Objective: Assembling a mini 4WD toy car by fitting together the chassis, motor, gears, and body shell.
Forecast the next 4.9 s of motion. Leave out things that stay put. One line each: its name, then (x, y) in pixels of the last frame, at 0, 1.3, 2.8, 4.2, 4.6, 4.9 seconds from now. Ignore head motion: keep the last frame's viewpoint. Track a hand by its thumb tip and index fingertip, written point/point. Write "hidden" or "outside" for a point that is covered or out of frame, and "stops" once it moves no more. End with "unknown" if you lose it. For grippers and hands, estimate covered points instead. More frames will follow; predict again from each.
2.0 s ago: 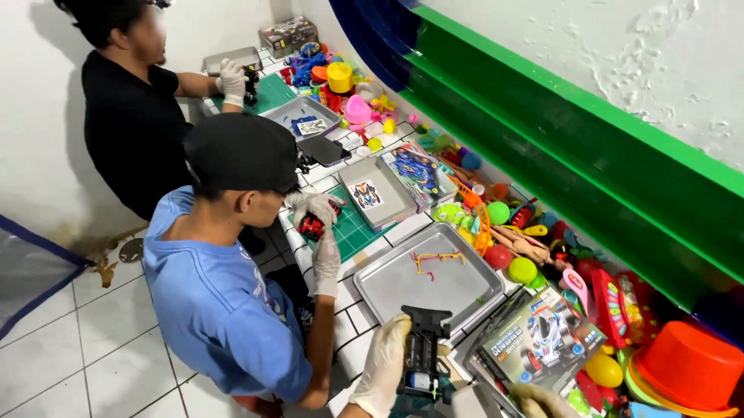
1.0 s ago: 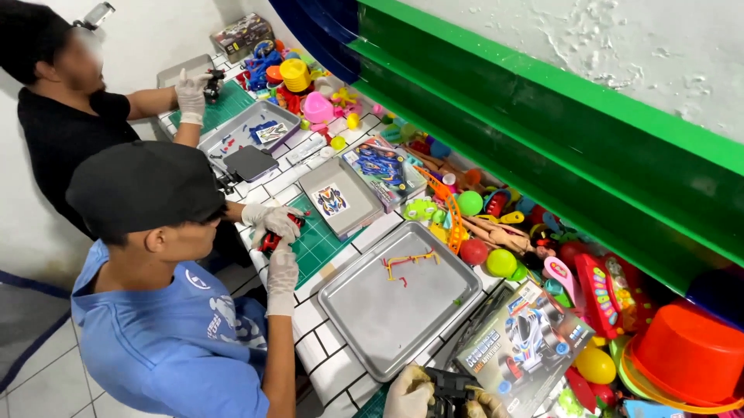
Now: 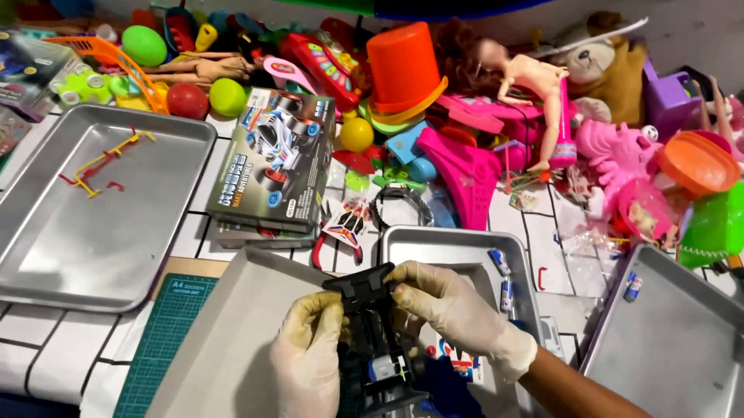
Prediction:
black toy car chassis: (374, 343) outside (453, 329) (492, 269) (511, 267) (485, 289)
left hand: (337, 310)/(338, 300) outside/(394, 404) (452, 356)/(443, 302) (431, 316)/(436, 298) (445, 363)/(432, 352) (462, 343)/(453, 314)
right hand: (394, 295)/(387, 295) (444, 398)/(440, 362) (473, 291)/(464, 272) (511, 264)/(521, 238) (528, 261)/(539, 237) (503, 279)/(512, 250)

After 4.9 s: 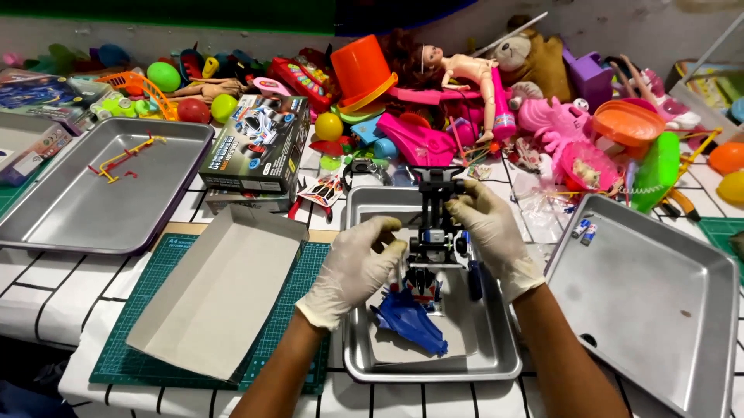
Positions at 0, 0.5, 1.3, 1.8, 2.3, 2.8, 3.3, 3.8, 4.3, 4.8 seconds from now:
black toy car chassis: (437, 217) (420, 229) (416, 235) (414, 236) (413, 237) (408, 234) stops
left hand: (408, 244)/(402, 225) (410, 221)/(411, 212) (404, 227)/(403, 214) (400, 231)/(392, 201) (398, 233)/(388, 198) (392, 230)/(381, 193) stops
right hand: (449, 202)/(456, 181) (432, 211)/(434, 188) (443, 204)/(439, 202) (431, 212)/(436, 193) (440, 206)/(436, 195) (472, 186)/(432, 212) (470, 188)/(441, 214) (465, 185)/(435, 215) (460, 192)/(440, 219) (461, 193)/(436, 183)

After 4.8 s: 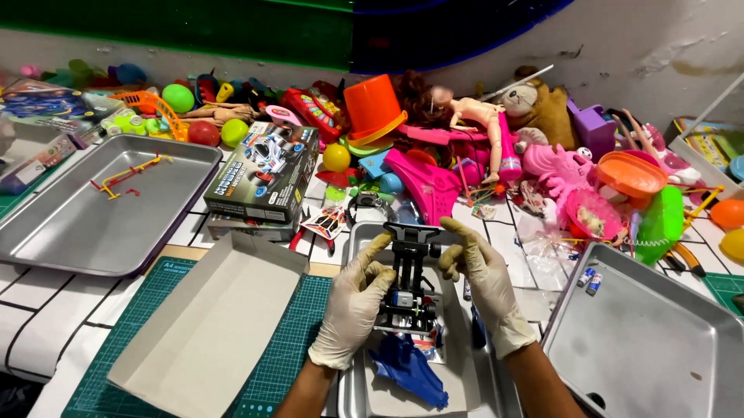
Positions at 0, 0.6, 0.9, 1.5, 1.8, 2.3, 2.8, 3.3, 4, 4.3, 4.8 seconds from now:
black toy car chassis: (408, 278) (407, 277) (405, 274) (362, 294) (358, 305) (370, 277) (333, 271) (338, 262) (372, 240) (383, 248) (401, 263)
blue car body shell: (408, 369) (408, 369) (408, 369) (408, 369) (408, 369) (408, 369) (408, 369) (395, 353) (455, 243) (449, 246) (402, 259)
left hand: (392, 273)/(386, 233) (388, 271)/(380, 233) (387, 270)/(378, 231) (341, 296)/(327, 255) (342, 302)/(330, 260) (355, 275)/(339, 236) (319, 271)/(314, 244) (328, 256)/(328, 246) (371, 244)/(376, 225) (369, 251)/(368, 234) (386, 246)/(392, 239)
right hand: (467, 238)/(440, 225) (466, 238)/(433, 254) (444, 246)/(426, 277) (403, 264)/(402, 241) (382, 274)/(386, 252) (416, 268)/(417, 253) (423, 300)/(419, 290) (391, 372)/(393, 324) (457, 253)/(476, 240) (457, 252)/(472, 247) (422, 264)/(418, 262)

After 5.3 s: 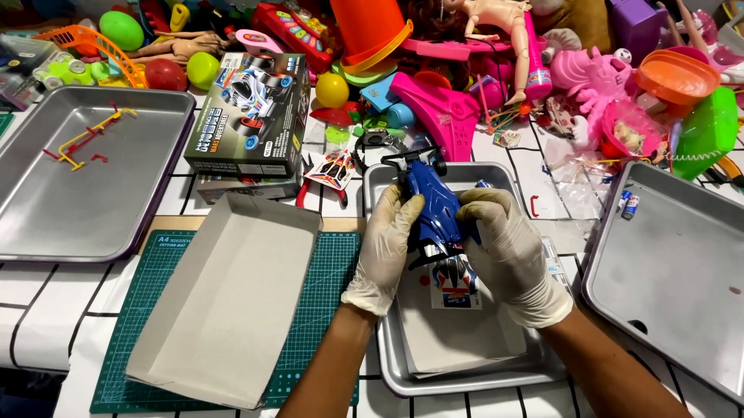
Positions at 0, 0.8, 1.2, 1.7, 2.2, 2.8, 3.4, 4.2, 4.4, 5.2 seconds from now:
black toy car chassis: (425, 210) (414, 205) (408, 199) (374, 193) (388, 196) (423, 214) (428, 211) (422, 203) (427, 210) (434, 209)
blue car body shell: (435, 209) (430, 205) (442, 199) (507, 164) (491, 188) (435, 218) (438, 212) (444, 205) (444, 210) (446, 212)
left hand: (409, 199)/(410, 191) (423, 196)/(416, 175) (389, 194)/(386, 186) (351, 184)/(359, 165) (369, 186)/(382, 169) (402, 200)/(393, 186) (413, 200)/(407, 176) (431, 195)/(420, 165) (430, 201)/(419, 171) (416, 207)/(405, 172)
right hand: (457, 218)/(458, 214) (437, 238)/(441, 204) (435, 244)/(454, 190) (489, 212)/(514, 155) (476, 237)/(498, 161) (435, 261)/(443, 198) (438, 257)/(454, 198) (457, 244)/(462, 191) (442, 251)/(456, 192) (438, 256)/(460, 199)

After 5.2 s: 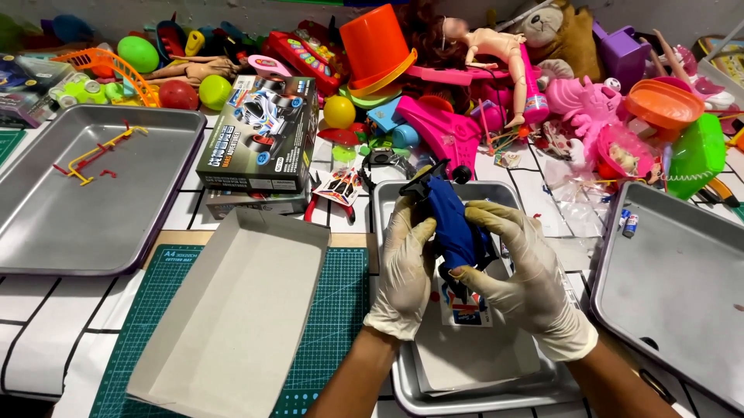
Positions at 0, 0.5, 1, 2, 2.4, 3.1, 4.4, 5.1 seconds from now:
black toy car chassis: (444, 223) (441, 218) (445, 214) (434, 219) (432, 216) (412, 217) (412, 209) (410, 205)
blue car body shell: (456, 225) (456, 222) (460, 221) (439, 216) (432, 214) (413, 210) (413, 203) (411, 200)
left hand: (425, 221)/(414, 188) (451, 219)/(435, 177) (447, 230)/(434, 183) (448, 215)/(420, 187) (439, 204)/(421, 183) (417, 206)/(411, 193) (420, 203)/(399, 192) (434, 203)/(410, 199)
right hand: (449, 268)/(471, 211) (456, 266)/(469, 208) (465, 263)/(477, 207) (454, 277)/(466, 203) (457, 266)/(460, 211) (502, 263)/(500, 246) (469, 265)/(464, 250) (464, 241)/(462, 230)

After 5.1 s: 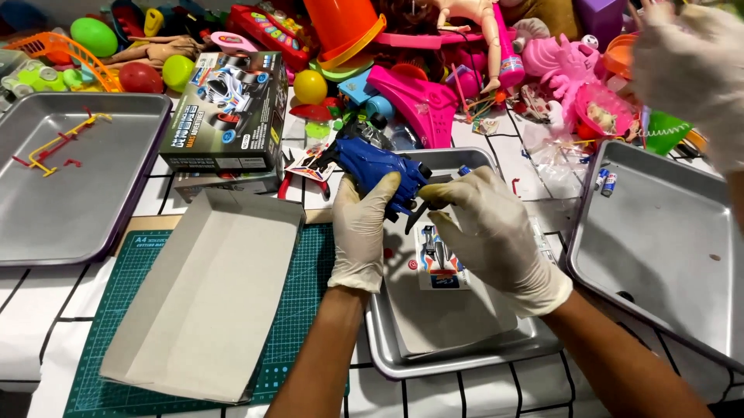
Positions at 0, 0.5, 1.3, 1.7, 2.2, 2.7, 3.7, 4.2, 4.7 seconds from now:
black toy car chassis: (377, 173) (373, 173) (367, 169) (368, 169) (368, 166) (370, 167) (367, 166) (348, 163) (367, 173)
blue car body shell: (379, 168) (376, 168) (371, 163) (372, 164) (372, 162) (374, 163) (371, 161) (350, 160) (368, 168)
left hand: (401, 169)/(379, 168) (405, 172)/(378, 168) (400, 172)/(367, 161) (399, 170)/(366, 157) (399, 173)/(366, 160) (403, 170)/(365, 155) (401, 169)/(368, 156) (379, 161)/(343, 152) (371, 165)/(360, 166)
right hand: (434, 205)/(429, 193) (423, 195)/(417, 194) (419, 187)/(419, 199) (418, 188)/(420, 200) (422, 188)/(420, 195) (423, 182)/(426, 184) (415, 193)/(422, 187) (461, 252)/(454, 242) (462, 260)/(457, 248)

